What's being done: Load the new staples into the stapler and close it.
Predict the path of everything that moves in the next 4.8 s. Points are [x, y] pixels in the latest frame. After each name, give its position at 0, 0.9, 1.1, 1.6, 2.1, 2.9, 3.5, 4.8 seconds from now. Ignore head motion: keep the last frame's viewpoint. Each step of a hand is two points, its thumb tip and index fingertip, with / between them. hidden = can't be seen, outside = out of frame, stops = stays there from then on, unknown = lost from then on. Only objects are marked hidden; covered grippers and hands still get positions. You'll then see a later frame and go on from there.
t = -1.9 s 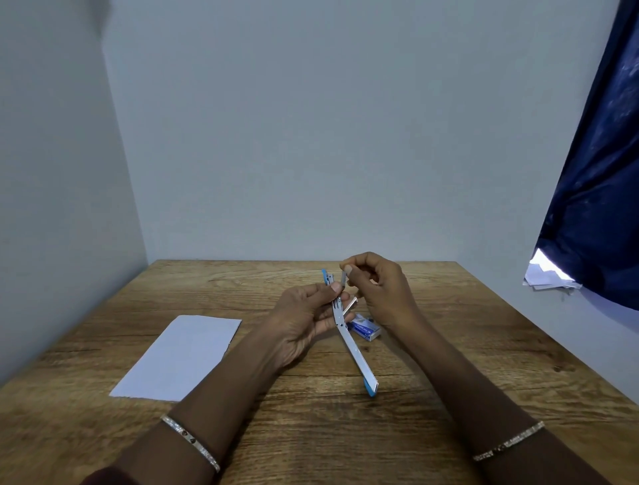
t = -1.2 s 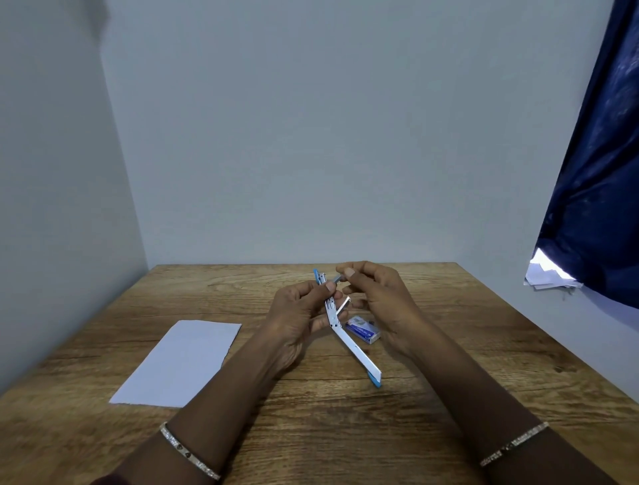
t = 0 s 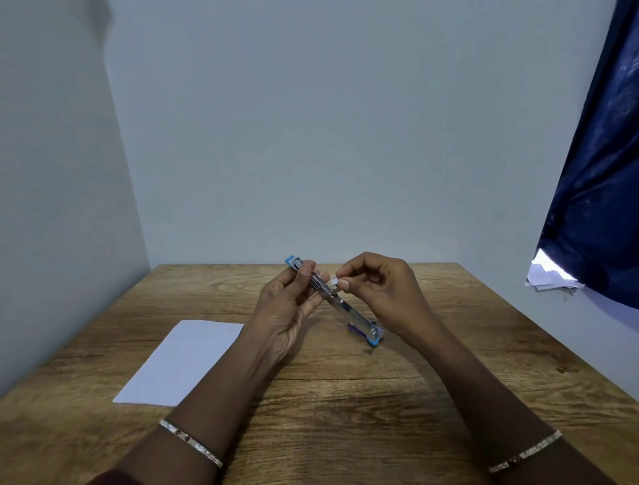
silver stapler with blue tips: [333, 298] [330, 288] [329, 287] [343, 309] [341, 309] [347, 317] [346, 320] [340, 337]
left hand: [312, 269]/[319, 268] [320, 273]/[326, 266] [321, 275]/[328, 268] [327, 279]/[332, 281] [322, 286]/[332, 289] [322, 287]/[336, 289] [319, 284]/[335, 286] [319, 290]/[330, 303]
right hand: [340, 283]/[339, 278] [331, 280]/[332, 276] [331, 282]/[333, 276] [329, 290]/[331, 283] [333, 282]/[327, 297] [340, 274]/[329, 271] [332, 295]/[323, 283] [330, 315]/[330, 305]

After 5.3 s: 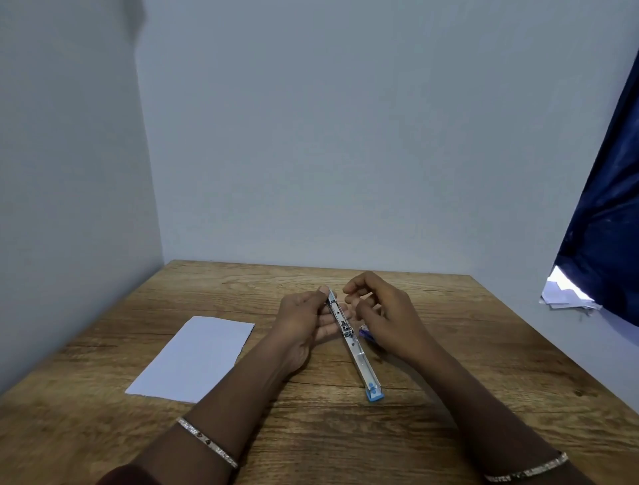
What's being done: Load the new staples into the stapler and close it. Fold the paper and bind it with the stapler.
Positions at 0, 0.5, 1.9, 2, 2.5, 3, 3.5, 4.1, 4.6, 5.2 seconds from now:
silver stapler with blue tips: [350, 339] [331, 315] [345, 299] [344, 298] [334, 317] [331, 339] [335, 343] stops
white sheet of paper: [194, 358] [194, 358] [194, 358] [194, 358] [194, 358] [194, 358] [210, 352] [205, 345] [206, 340] [244, 334]
left hand: [329, 289]/[339, 301] [305, 275]/[318, 280] [344, 282]/[344, 280] [344, 281]/[344, 279] [292, 267]/[303, 277] [298, 306]/[301, 315] [200, 361]/[189, 344] [207, 369]/[179, 369] [206, 369]/[177, 367] [205, 343]/[183, 316]
right hand: [358, 303]/[345, 294] [333, 333]/[328, 309] [343, 296]/[339, 316] [343, 296]/[334, 306] [335, 325]/[344, 324] [325, 343]/[343, 352] [243, 351]/[254, 307] [226, 339]/[235, 333] [219, 339]/[242, 313] [270, 309]/[263, 302]

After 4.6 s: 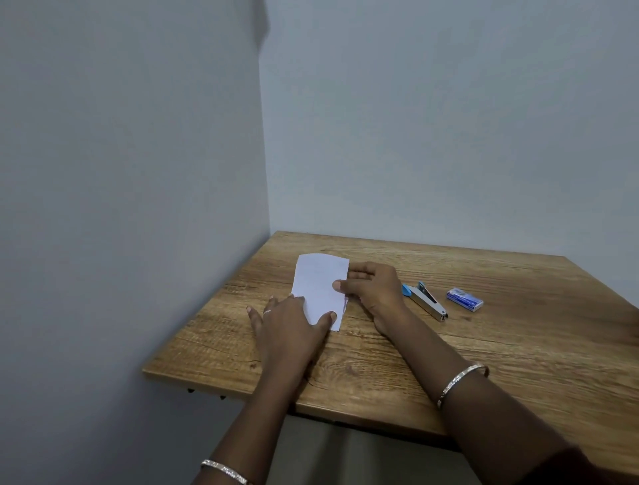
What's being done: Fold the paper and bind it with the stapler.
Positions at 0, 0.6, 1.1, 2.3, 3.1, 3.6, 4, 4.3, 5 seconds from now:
white sheet of paper: [319, 290] [358, 283] [427, 245] [424, 259] [422, 259] [420, 254] [420, 253] [421, 253] [415, 271]
left hand: [328, 307]/[303, 306] [338, 284]/[318, 265] [395, 246]/[391, 229] [403, 251]/[414, 241] [411, 251]/[401, 246] [403, 247]/[406, 243] [404, 248]/[406, 242] [405, 247]/[403, 241] [423, 245]/[419, 255]
right hand: [334, 288]/[347, 271] [383, 263]/[377, 259] [450, 231]/[452, 233] [441, 254]/[439, 248] [452, 254]/[441, 250] [438, 249]/[440, 244] [441, 254]/[442, 249] [440, 252]/[443, 249] [433, 263]/[430, 258]

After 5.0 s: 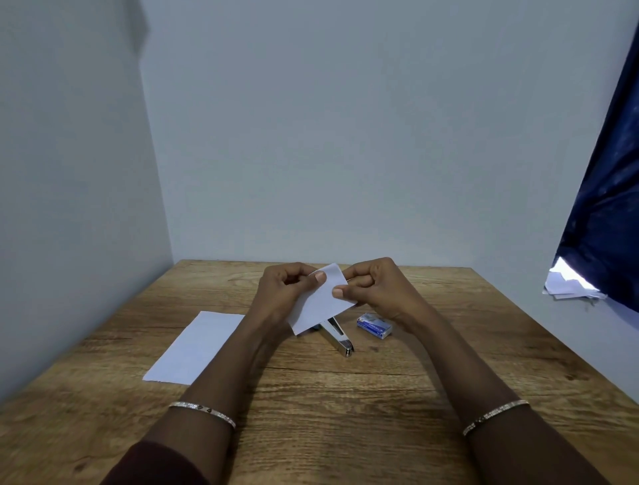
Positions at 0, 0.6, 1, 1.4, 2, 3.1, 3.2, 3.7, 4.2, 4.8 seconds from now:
silver stapler with blue tips: [335, 335] [335, 335] [335, 335] [335, 335] [335, 335] [335, 335] [335, 335] [335, 335] [323, 323] [329, 296]
white sheet of paper: [321, 299] [324, 307] [337, 304] [346, 299] [342, 291] [345, 264] [342, 263] [320, 275] [298, 261] [315, 256]
left hand: [324, 272]/[322, 282] [327, 273]/[329, 283] [325, 285]/[325, 298] [327, 286]/[327, 297] [322, 281]/[325, 283] [294, 250]/[296, 282] [287, 248]/[307, 292] [309, 276]/[305, 279] [296, 270]/[287, 263] [306, 269]/[304, 260]
right hand: [336, 291]/[334, 284] [328, 268]/[333, 282] [352, 262]/[351, 272] [360, 258]/[360, 268] [334, 272]/[340, 273] [360, 253]/[366, 255] [361, 255]/[365, 254] [371, 277]/[351, 269] [312, 328]/[336, 320] [320, 285]/[319, 280]

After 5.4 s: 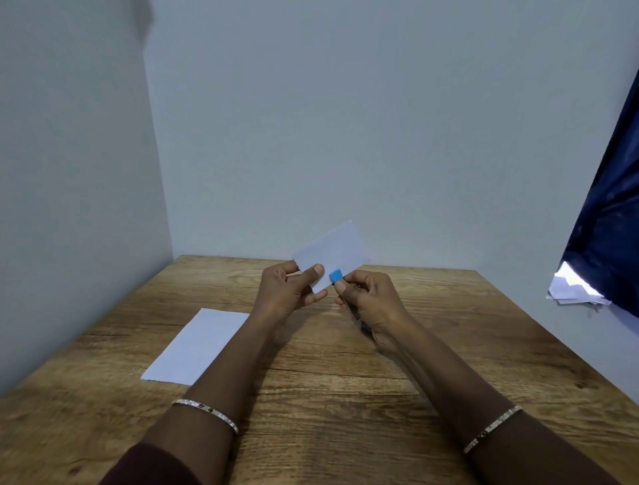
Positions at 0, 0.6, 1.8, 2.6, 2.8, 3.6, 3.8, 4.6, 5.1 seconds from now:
silver stapler with blue tips: [345, 297] [350, 294] [350, 295] [354, 291] [354, 291] [353, 292] [347, 296] [332, 335] [332, 335]
white sheet of paper: [330, 256] [324, 254] [329, 256] [327, 257] [328, 257] [326, 255] [311, 250] [309, 255] [330, 281]
left hand: [322, 270]/[319, 277] [314, 264]/[315, 261] [319, 266]/[319, 258] [314, 266]/[313, 257] [314, 266]/[312, 257] [325, 269]/[319, 256] [314, 265]/[303, 250] [312, 267]/[278, 243] [314, 251]/[307, 248]
right hand: [334, 284]/[331, 284] [344, 278]/[334, 279] [340, 279]/[335, 285] [347, 275]/[339, 278] [346, 276]/[338, 281] [342, 275]/[337, 282] [333, 276]/[334, 278] [320, 293]/[341, 291] [341, 277]/[338, 278]

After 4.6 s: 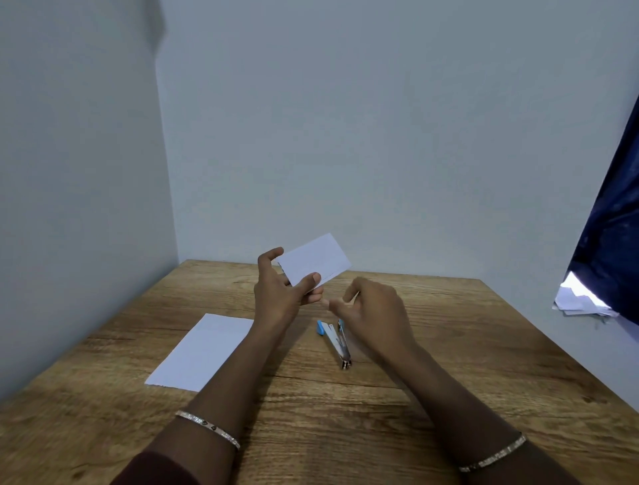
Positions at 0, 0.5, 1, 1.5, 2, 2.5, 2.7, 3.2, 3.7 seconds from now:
white sheet of paper: [313, 262] [335, 288] [337, 302] [335, 297] [335, 298] [344, 290] [338, 281] [266, 322] [265, 349]
left hand: [317, 275]/[284, 250] [319, 258]/[312, 256] [330, 272]/[330, 276] [331, 274]/[329, 277] [321, 272]/[326, 280] [313, 269]/[313, 266] [296, 275]/[303, 272] [236, 307]/[246, 302] [232, 314]/[243, 310]
right hand: [324, 300]/[346, 299] [345, 284]/[343, 286] [350, 280]/[338, 274] [354, 279]/[347, 269] [347, 278]/[344, 274] [348, 276]/[349, 274] [350, 280]/[343, 271] [284, 333]/[281, 338] [247, 357]/[273, 367]

